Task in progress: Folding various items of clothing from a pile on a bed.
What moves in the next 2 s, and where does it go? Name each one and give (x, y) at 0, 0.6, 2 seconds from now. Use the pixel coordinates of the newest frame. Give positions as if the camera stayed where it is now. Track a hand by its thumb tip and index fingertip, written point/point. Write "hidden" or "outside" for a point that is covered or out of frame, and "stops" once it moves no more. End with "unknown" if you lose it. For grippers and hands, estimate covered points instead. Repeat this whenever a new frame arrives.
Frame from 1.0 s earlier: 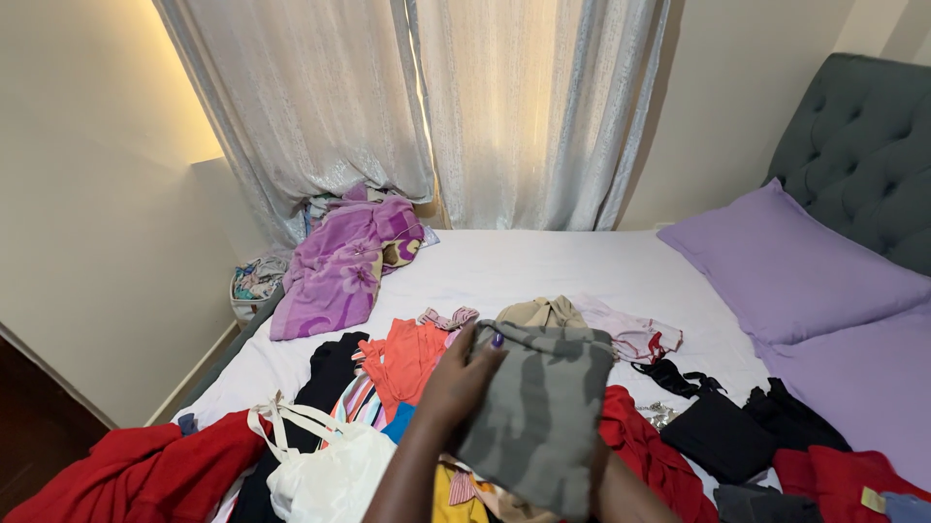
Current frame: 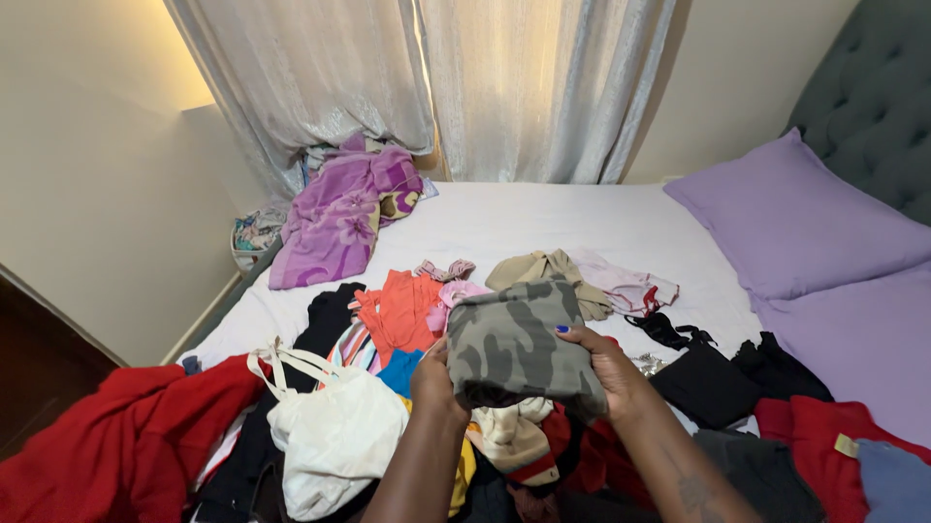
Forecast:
folded camouflage garment: (521, 346) (521, 387) (476, 481)
left hand: (450, 345)/(466, 321) (494, 380)/(503, 376) (403, 521)/outside
right hand: (564, 331)/(547, 329) (563, 378)/(544, 382) (477, 505)/(473, 497)

